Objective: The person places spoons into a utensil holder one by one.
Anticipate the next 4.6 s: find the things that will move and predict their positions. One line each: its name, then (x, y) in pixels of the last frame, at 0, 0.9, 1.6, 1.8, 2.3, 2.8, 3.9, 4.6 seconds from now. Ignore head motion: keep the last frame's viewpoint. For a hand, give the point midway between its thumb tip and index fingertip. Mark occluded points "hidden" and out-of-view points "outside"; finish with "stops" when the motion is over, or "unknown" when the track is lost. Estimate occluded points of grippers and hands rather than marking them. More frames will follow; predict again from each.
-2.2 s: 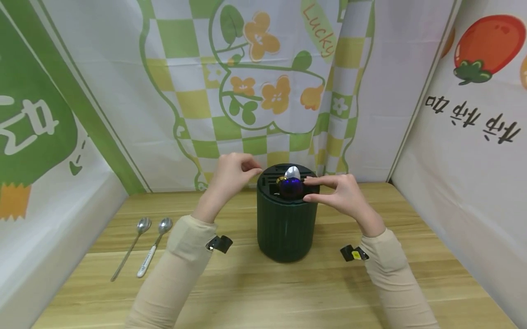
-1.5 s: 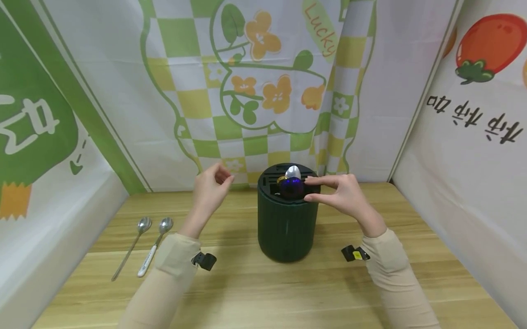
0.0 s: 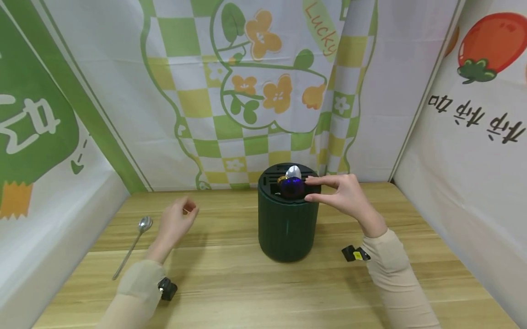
left hand: (192, 207) (175, 221) (166, 229) (162, 230) (159, 236) (155, 237) (154, 238) (158, 240)

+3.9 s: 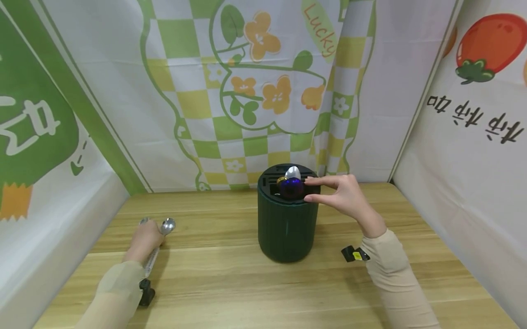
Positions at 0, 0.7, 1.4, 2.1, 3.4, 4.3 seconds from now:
spoon with white handle: (157, 248) (159, 248) (163, 247) (167, 242) (181, 230) (193, 218)
left hand: (154, 239) (157, 241) (162, 241) (168, 232) (182, 219) (192, 208)

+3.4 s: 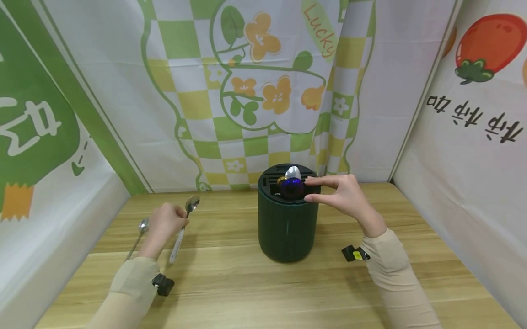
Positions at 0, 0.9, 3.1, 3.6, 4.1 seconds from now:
spoon with white handle: (182, 230) (194, 218) (226, 186) (232, 177) (238, 170)
left hand: (183, 219) (193, 208) (223, 177) (227, 169) (233, 162)

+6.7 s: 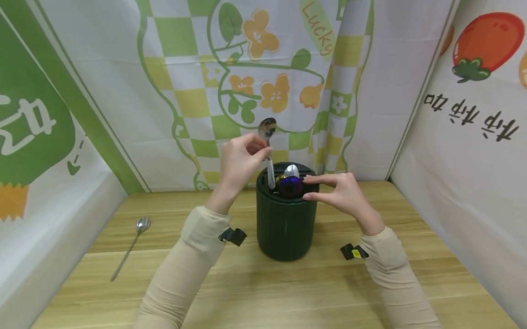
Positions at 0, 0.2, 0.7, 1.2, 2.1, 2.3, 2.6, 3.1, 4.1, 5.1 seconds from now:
spoon with white handle: (269, 155) (271, 158) (272, 163) (273, 167) (275, 173) (275, 174) (275, 175) (275, 177) hidden hidden
left hand: (263, 149) (264, 153) (265, 158) (267, 165) (268, 173) (268, 174) (268, 176) (267, 178) (188, 193) (130, 231)

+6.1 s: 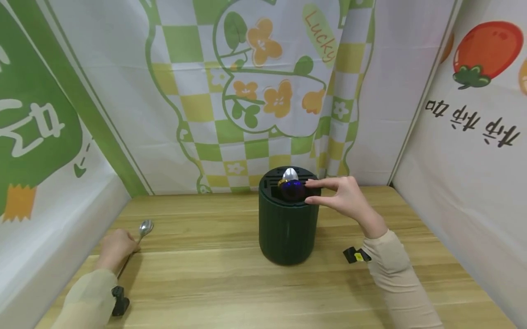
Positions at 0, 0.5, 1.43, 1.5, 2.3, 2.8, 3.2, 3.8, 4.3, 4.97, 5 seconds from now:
long steel spork-style spoon: (133, 249) (134, 250) (134, 250) (134, 250) (135, 250) (135, 250) (136, 251) (137, 251) (138, 251) (147, 243) (148, 242)
left hand: (132, 245) (129, 245) (129, 245) (129, 244) (129, 243) (129, 243) (130, 242) (131, 243) (131, 244) (139, 236) (140, 236)

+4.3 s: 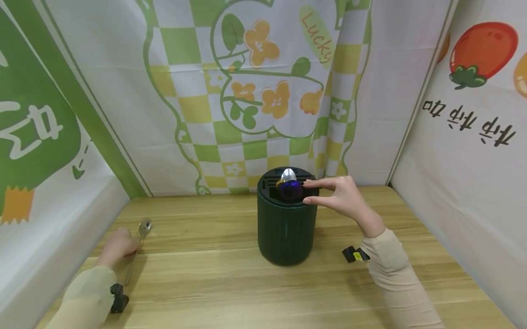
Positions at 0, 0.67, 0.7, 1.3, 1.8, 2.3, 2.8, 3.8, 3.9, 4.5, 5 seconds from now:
long steel spork-style spoon: (136, 252) (145, 244) (146, 243) (160, 233) (168, 226) (177, 216) (190, 204) (212, 187) (215, 185) (228, 175) (237, 169)
left hand: (130, 246) (138, 237) (138, 237) (152, 229) (161, 223) (174, 214) (186, 201) (208, 185) (211, 183) (224, 173) (234, 168)

